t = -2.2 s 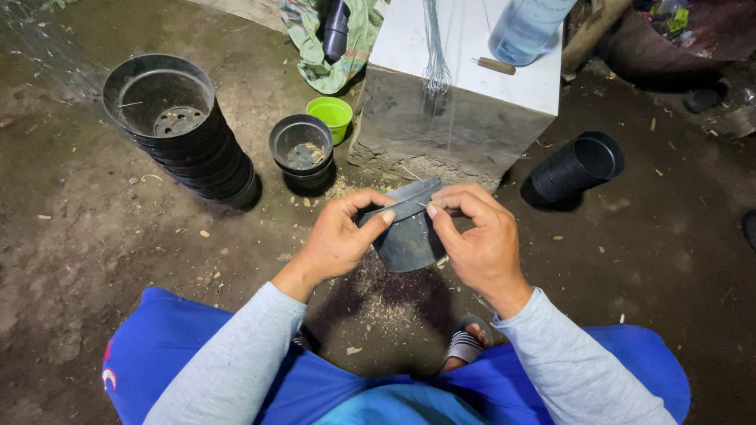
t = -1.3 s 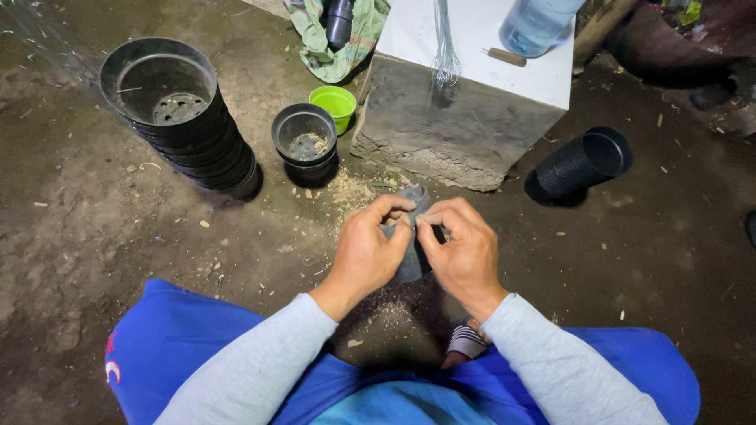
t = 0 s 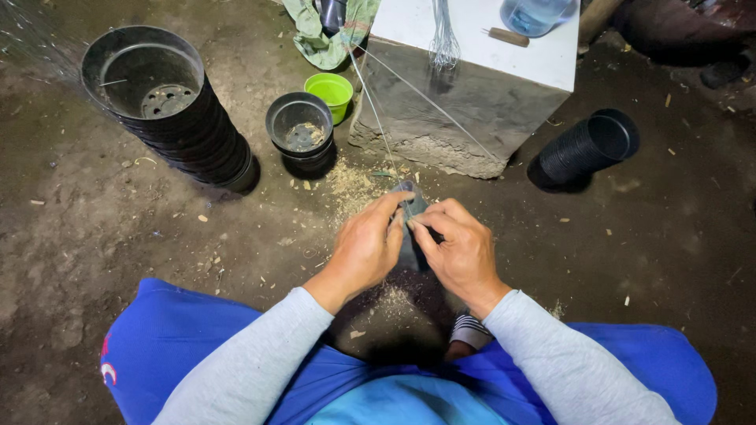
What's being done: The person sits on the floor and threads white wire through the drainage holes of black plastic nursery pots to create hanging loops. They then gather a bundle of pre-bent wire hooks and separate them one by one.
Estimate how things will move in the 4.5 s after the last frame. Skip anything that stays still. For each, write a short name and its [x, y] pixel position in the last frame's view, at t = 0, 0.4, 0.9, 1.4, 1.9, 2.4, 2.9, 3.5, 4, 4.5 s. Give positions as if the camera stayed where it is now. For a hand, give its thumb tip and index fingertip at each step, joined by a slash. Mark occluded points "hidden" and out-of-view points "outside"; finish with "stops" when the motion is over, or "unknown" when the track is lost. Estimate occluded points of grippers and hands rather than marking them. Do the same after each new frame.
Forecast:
black plastic nursery pot: [409, 227] [409, 231] [414, 228] [413, 217] [408, 241] [408, 245] [400, 252] [406, 262] [403, 266] [393, 247]
three-strand wire pot hanger: [380, 89] [425, 76] [451, 109] [474, 138] [437, 108] [457, 108] [421, 106] [419, 100] [446, 114] [398, 97]
left hand: [399, 218]/[408, 194] [413, 214]/[411, 203] [425, 235]/[424, 229] [420, 237]/[416, 233] [416, 229]/[402, 214] [418, 231]/[422, 219] [408, 221]/[408, 218] [419, 226]/[421, 222] [416, 229]/[415, 227] [397, 204]/[397, 203]
right hand: [414, 224]/[417, 217] [413, 227]/[418, 223] [431, 239]/[437, 227] [428, 239]/[437, 231] [430, 233]/[425, 218] [428, 233]/[431, 233] [418, 236]/[418, 235] [417, 239]/[424, 241] [413, 252]/[418, 247] [473, 194]/[509, 160]

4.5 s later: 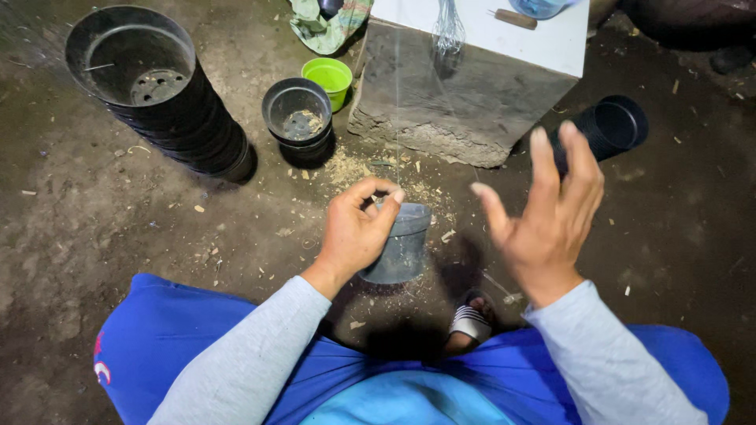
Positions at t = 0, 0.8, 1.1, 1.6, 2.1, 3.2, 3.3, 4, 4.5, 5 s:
three-strand wire pot hanger: [402, 83] [404, 91] [408, 88] [407, 99] [403, 103] [401, 105] [401, 105] [399, 104] stops
left hand: [400, 198]/[399, 197] [390, 185]/[392, 184] [370, 176]/[374, 175] [351, 166]/[356, 170] stops
right hand: [482, 189]/[524, 153] [491, 179]/[479, 181] [491, 185]/[484, 176] [495, 177]/[492, 172] [487, 179]/[477, 171] [463, 207]/[462, 202] [463, 203]/[464, 200] [464, 201]/[464, 199] [465, 200]/[465, 199] [445, 214]/[451, 214]

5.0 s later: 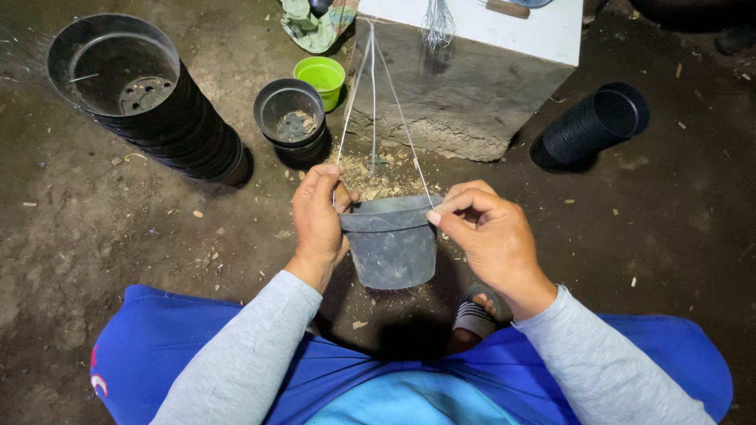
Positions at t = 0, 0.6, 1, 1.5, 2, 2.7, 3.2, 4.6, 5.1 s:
black plastic nursery pot: [392, 242] [404, 210] [413, 192] [405, 212] [409, 247] [400, 248] [398, 251] [155, 7] [103, 61]
three-strand wire pot hanger: [378, 106] [425, 108] [404, 95] [390, 104] [383, 112] [349, 116] [346, 110] hidden hidden
left hand: [333, 171]/[340, 173] [353, 170]/[346, 150] [411, 237]/[413, 224] [406, 230]/[398, 221] [413, 236]/[411, 209] [400, 222]/[398, 222] [399, 221]/[395, 218] outside [14, 100]/outside
right hand: [434, 216]/[440, 216] [425, 243]/[434, 235] [424, 232]/[431, 221] [414, 240]/[419, 223] [420, 226]/[419, 227] [407, 240]/[414, 239] [405, 241]/[407, 234] [132, 76]/[107, 60] [65, 98]/[68, 88]

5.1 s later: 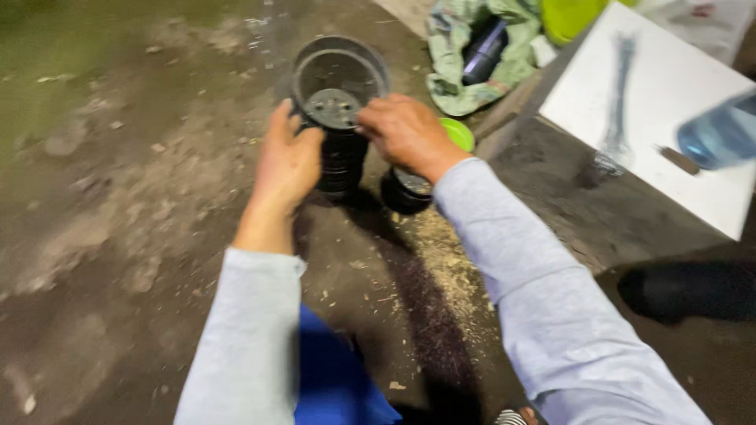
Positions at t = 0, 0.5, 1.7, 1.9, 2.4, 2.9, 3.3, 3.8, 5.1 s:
short stack of small black pots: [409, 189] [409, 189] [467, 219] [467, 243] [492, 256] [492, 256] [492, 256] [492, 245] [490, 263]
bundle of wire hangers: [618, 104] [618, 104] [618, 104] [618, 104] [618, 104] [618, 104] [618, 104] [618, 104] [624, 155]
left hand: [321, 118]/[288, 83] [345, 128]/[292, 90] [404, 158]/[356, 107] [442, 176]/[408, 120] [498, 192]/[473, 130] [514, 213]/[495, 149] [505, 233]/[494, 181] [481, 232]/[473, 185] [537, 266]/[521, 229]
right hand: [353, 129]/[359, 121] [535, 140]/[535, 131] [478, 232]/[469, 237] [476, 252]/[473, 253] [649, 181]/[676, 174] [647, 146]/[664, 139] [498, 255]/[522, 234] [479, 264]/[500, 262] [625, 203]/[637, 180]

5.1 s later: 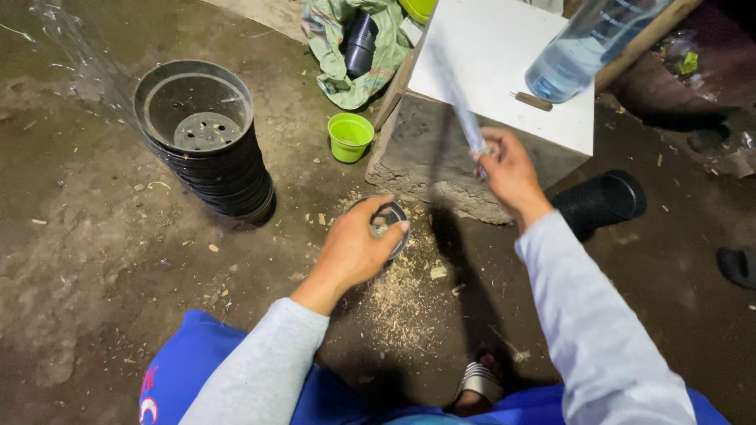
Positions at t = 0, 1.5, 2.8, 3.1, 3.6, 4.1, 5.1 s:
bundle of wire hangers: [461, 109] [415, 202] [404, 197] [363, 171] [373, 169] [468, 198] [538, 228]
single wire hanger: hidden [475, 268] [481, 225] [431, 245] [423, 274] [515, 266] [539, 291]
left hand: [402, 226]/[386, 197] [458, 272]/[458, 250] [463, 251]/[463, 237] [431, 217]/[439, 225] [426, 220]/[430, 219] [489, 277]/[488, 281] [503, 295]/[499, 295]
right hand: [467, 150]/[472, 127] [486, 285]/[479, 294] [469, 311]/[457, 320] [442, 339]/[434, 349] [427, 361]/[421, 344] [503, 266]/[489, 255] [517, 293]/[511, 289]

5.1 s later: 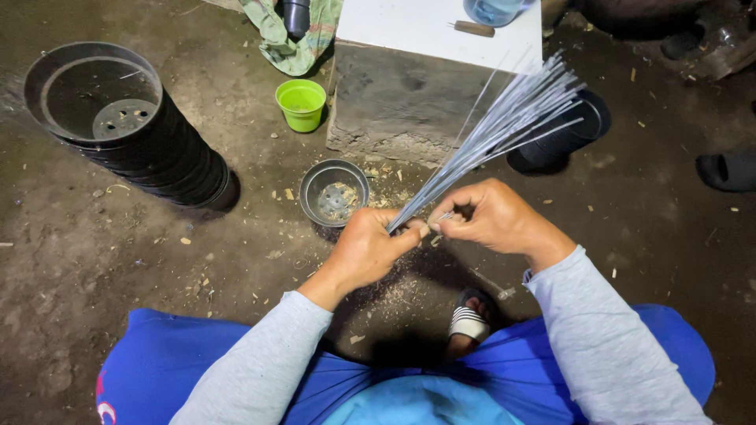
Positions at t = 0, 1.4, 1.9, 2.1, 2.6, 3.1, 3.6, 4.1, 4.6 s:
bundle of wire hangers: [467, 159] [373, 151] [364, 147] [361, 146] [360, 144] [226, 97] [359, 134] [351, 137] [250, 122]
single wire hanger: [442, 220] [422, 198] stops
single wire hanger: hidden hidden hidden hidden hidden [406, 183] [389, 144] [382, 147] [353, 185]
left hand: [422, 232]/[422, 233] [390, 197]/[404, 160] [404, 206]/[408, 174] [405, 208]/[407, 179] [403, 209]/[404, 179] [305, 139]/[300, 125] [411, 197]/[411, 191] [406, 200]/[411, 197] [328, 152]/[341, 153]
right hand: [439, 227]/[435, 225] [413, 230]/[408, 228] [419, 232]/[416, 228] [419, 227]/[418, 223] [416, 228]/[416, 225] [481, 225]/[478, 220] [422, 225]/[417, 233] [426, 223]/[412, 226] [397, 257]/[391, 266]

